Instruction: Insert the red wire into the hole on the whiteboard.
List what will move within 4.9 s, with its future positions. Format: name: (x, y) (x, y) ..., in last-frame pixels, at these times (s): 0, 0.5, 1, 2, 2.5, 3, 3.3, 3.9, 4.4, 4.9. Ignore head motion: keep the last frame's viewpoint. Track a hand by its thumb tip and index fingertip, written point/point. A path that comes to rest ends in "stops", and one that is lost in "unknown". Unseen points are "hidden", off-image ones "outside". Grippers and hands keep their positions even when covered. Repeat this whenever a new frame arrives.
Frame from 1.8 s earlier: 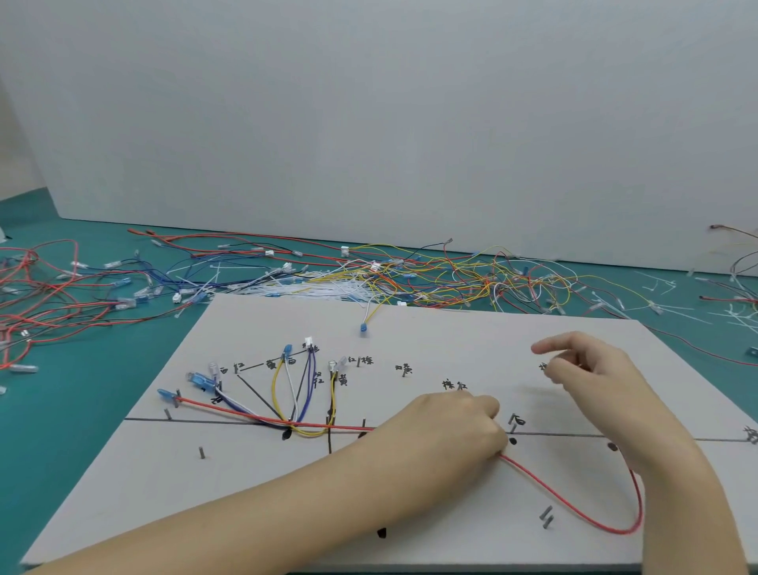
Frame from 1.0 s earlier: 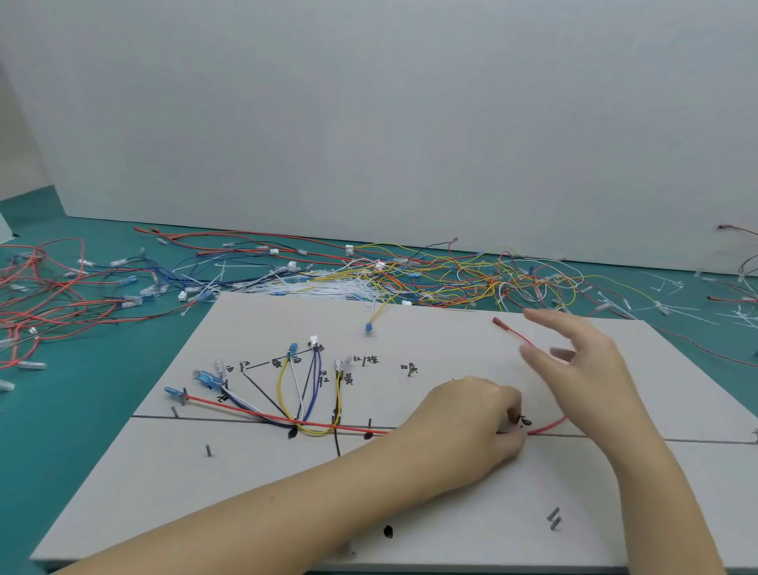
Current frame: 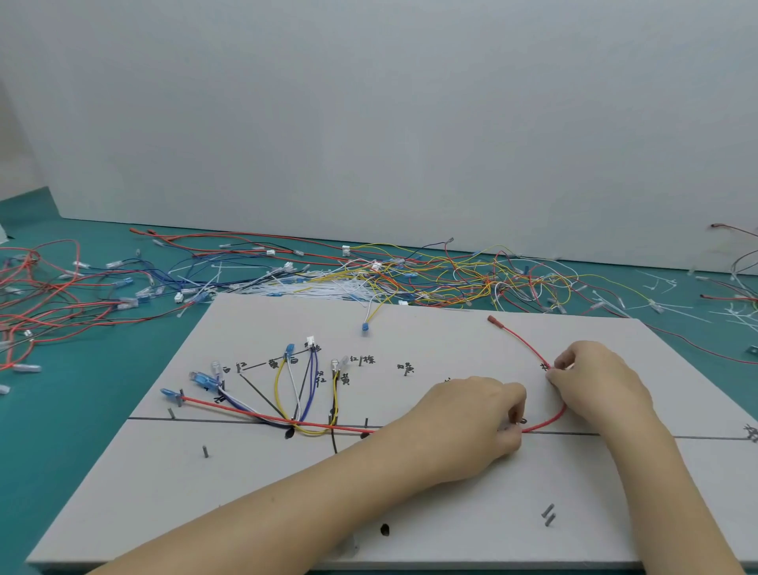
long red wire: (533, 428) (532, 429) (533, 429) (493, 402) (493, 404) (493, 405) (492, 405) (515, 410) (521, 413) (534, 417)
left hand: (515, 419)/(514, 408) (515, 417)/(506, 408) (514, 416)/(505, 411) (481, 395)/(474, 386) (481, 394)/(479, 386) (484, 393)/(479, 387) (486, 392)/(480, 386) (476, 393)/(509, 397) (471, 396)/(518, 397) (471, 401)/(528, 395)
right hand: (562, 374)/(558, 375) (555, 365)/(562, 384) (559, 362)/(571, 382) (533, 343)/(538, 357) (528, 348)/(525, 336) (535, 357)/(530, 362) (526, 356)/(535, 365) (546, 326)/(539, 339) (592, 359)/(583, 363) (581, 350)/(572, 351)

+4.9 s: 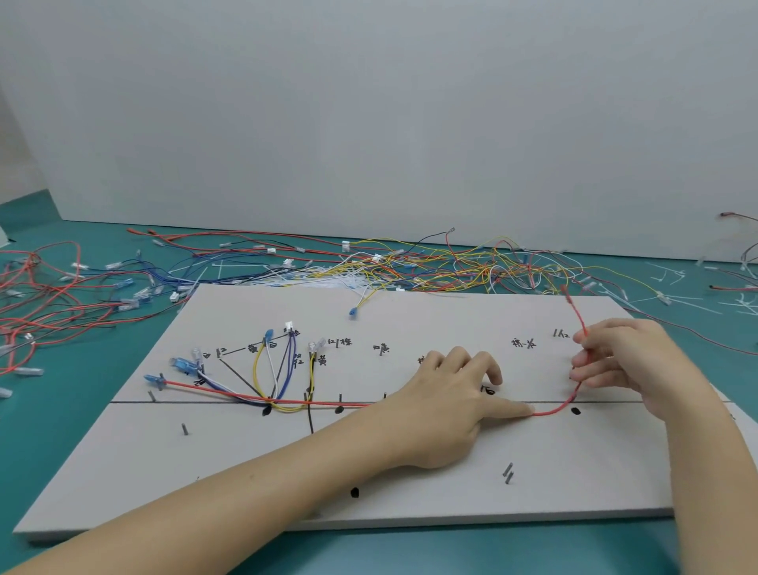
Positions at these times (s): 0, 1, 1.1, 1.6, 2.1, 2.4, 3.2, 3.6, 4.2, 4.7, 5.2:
long red wire: (540, 414) (543, 414) (543, 414) (541, 412) (540, 412) (538, 414) (483, 416) (465, 418) (455, 419) stops
left hand: (476, 399)/(534, 392) (475, 402)/(536, 392) (475, 402)/(535, 391) (477, 399)/(533, 387) (479, 398)/(533, 387) (480, 399)/(534, 388) (480, 381)/(491, 374) (451, 369)/(472, 369) (436, 361)/(460, 368) (441, 364)/(466, 360) (434, 360)/(459, 366)
right hand: (588, 345)/(579, 346) (539, 338)/(539, 343) (541, 336)/(540, 340) (546, 331)/(545, 333) (556, 330)/(552, 330) (556, 326)/(550, 333) (559, 328)/(554, 331) (564, 330)/(556, 332) (560, 324)/(559, 332) (561, 323)/(559, 330) (563, 330)/(557, 330)

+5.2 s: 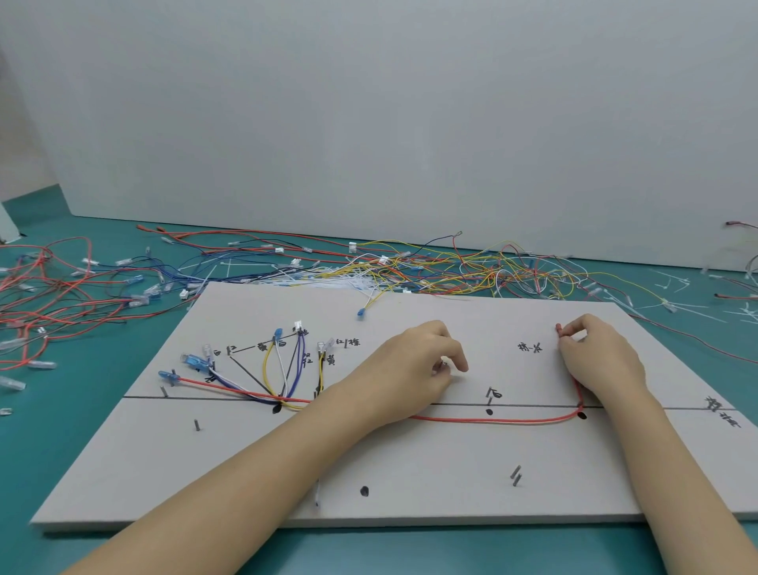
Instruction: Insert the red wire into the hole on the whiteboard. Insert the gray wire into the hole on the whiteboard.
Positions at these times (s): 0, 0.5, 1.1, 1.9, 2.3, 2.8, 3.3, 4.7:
long red wire: (456, 420) (450, 420) (433, 419) stops
red and gray wire with blue connector: hidden hidden hidden hidden (226, 224) (245, 308) (346, 266) (386, 478)
left hand: (442, 362)/(466, 369) (443, 353)/(448, 357) (270, 269)/(281, 270) (180, 296)/(167, 298) (223, 224)/(229, 226) (358, 266)/(361, 266) (315, 272)/(317, 274) (283, 228)/(277, 263)
right hand: (568, 335)/(563, 335) (562, 323)/(566, 323) (562, 334)/(557, 332) (562, 336)/(555, 332) (572, 311)/(566, 305) (386, 262)/(372, 280) (393, 240)/(380, 244) (420, 273)/(390, 293)

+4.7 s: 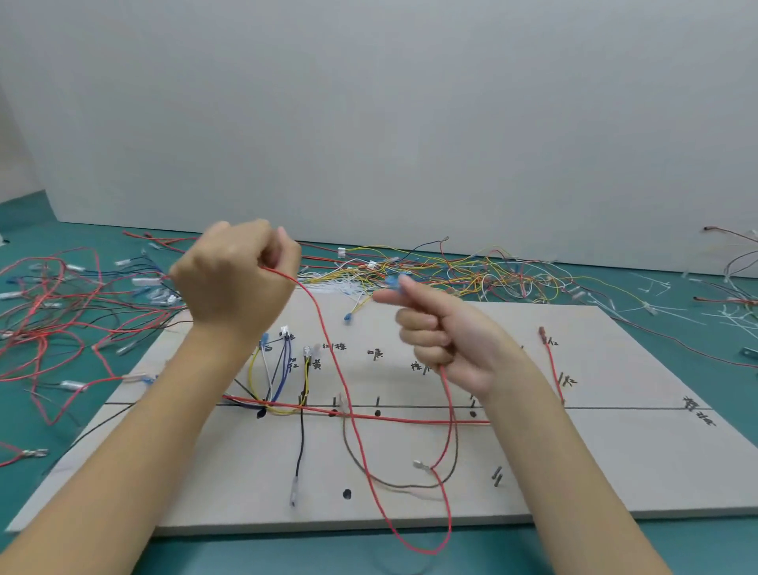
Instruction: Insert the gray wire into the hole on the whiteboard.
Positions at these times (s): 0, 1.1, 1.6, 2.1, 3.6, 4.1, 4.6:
red and gray wire with blue connector: (370, 480) (501, 400) (504, 397) (504, 398) (442, 489) (497, 485) (490, 480)
left hand: (268, 233)/(262, 268) (253, 261)/(242, 263) (143, 341)/(136, 349) (137, 307)/(107, 310) (386, 395)/(448, 376) (380, 287)/(393, 317) (370, 265)/(381, 271)
right hand: (403, 277)/(374, 297) (492, 261)/(509, 286) (506, 265)/(525, 289) (491, 261)/(499, 282) (457, 283)/(458, 292) (423, 300)/(399, 299) (408, 291)/(379, 313)

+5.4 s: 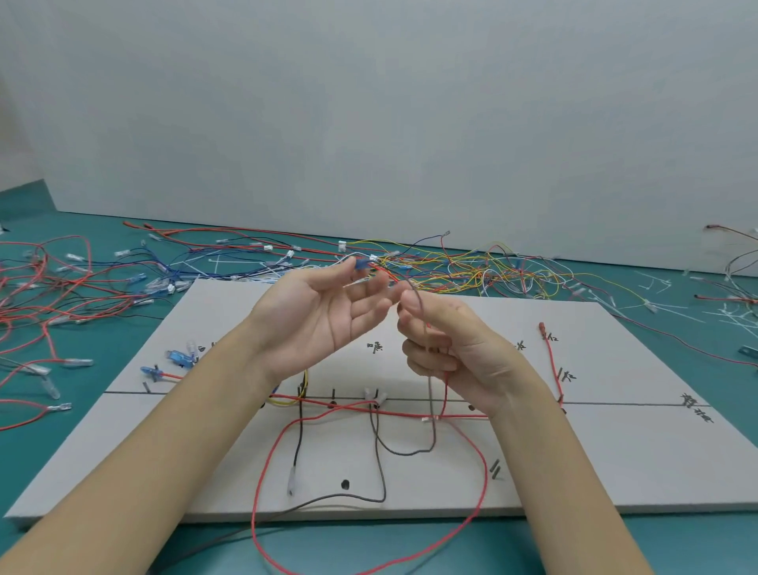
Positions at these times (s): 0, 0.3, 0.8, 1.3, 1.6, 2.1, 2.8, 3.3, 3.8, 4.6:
red and gray wire with blue connector: (484, 462) (491, 450) (495, 455) (508, 444) (534, 457) (529, 456) (505, 440) (477, 443) (425, 442) (447, 442)
left hand: (362, 261)/(374, 267) (347, 252)/(351, 260) (356, 240)/(380, 275) (374, 417)/(362, 406) (395, 368)/(387, 369) (411, 357)/(398, 400) (336, 275)/(349, 271) (219, 389)/(221, 386) (163, 411)/(169, 401) (174, 423)/(187, 409)
right hand: (400, 294)/(416, 320) (420, 282)/(394, 301) (425, 301)/(419, 354) (482, 250)/(496, 291) (468, 258)/(485, 290) (428, 290)/(457, 338) (383, 334)/(375, 365) (355, 390)/(350, 398) (350, 391)/(348, 400) (356, 389)/(353, 399)

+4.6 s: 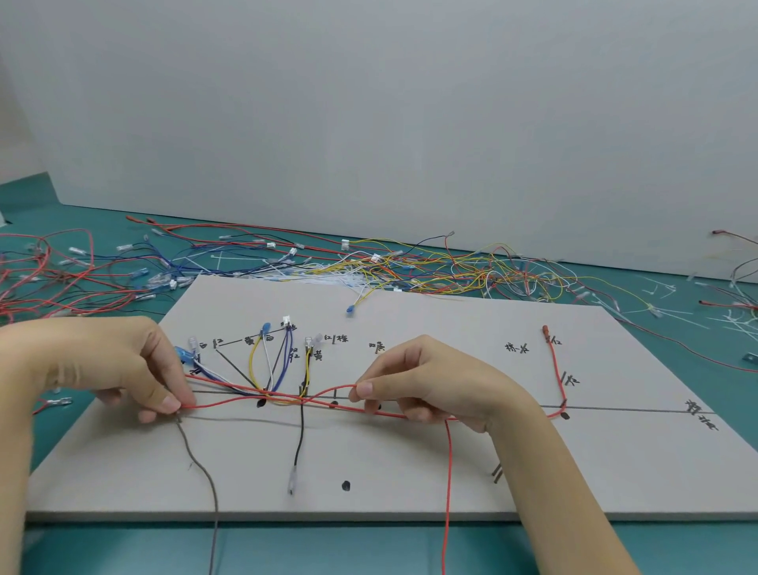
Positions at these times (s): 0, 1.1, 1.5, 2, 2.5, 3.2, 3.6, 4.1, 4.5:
red and gray wire with blue connector: (449, 445) (442, 441) (441, 441) (444, 443) (455, 443) (453, 442) (440, 442) (421, 437) (385, 430)
left hand: (175, 420)/(187, 405) (259, 410)/(250, 405) (273, 384)/(274, 383) (261, 384)/(285, 392) (309, 393)/(283, 400) (306, 394)/(299, 393) (310, 391)/(302, 369) (312, 392)/(329, 337) (309, 398)/(324, 340)
right hand: (359, 389)/(355, 399) (357, 375)/(365, 388) (356, 374)/(363, 393) (358, 392)/(367, 414) (371, 374)/(375, 397) (376, 368)/(377, 389) (373, 364)/(375, 385) (367, 353)/(371, 363) (344, 336)/(347, 341)

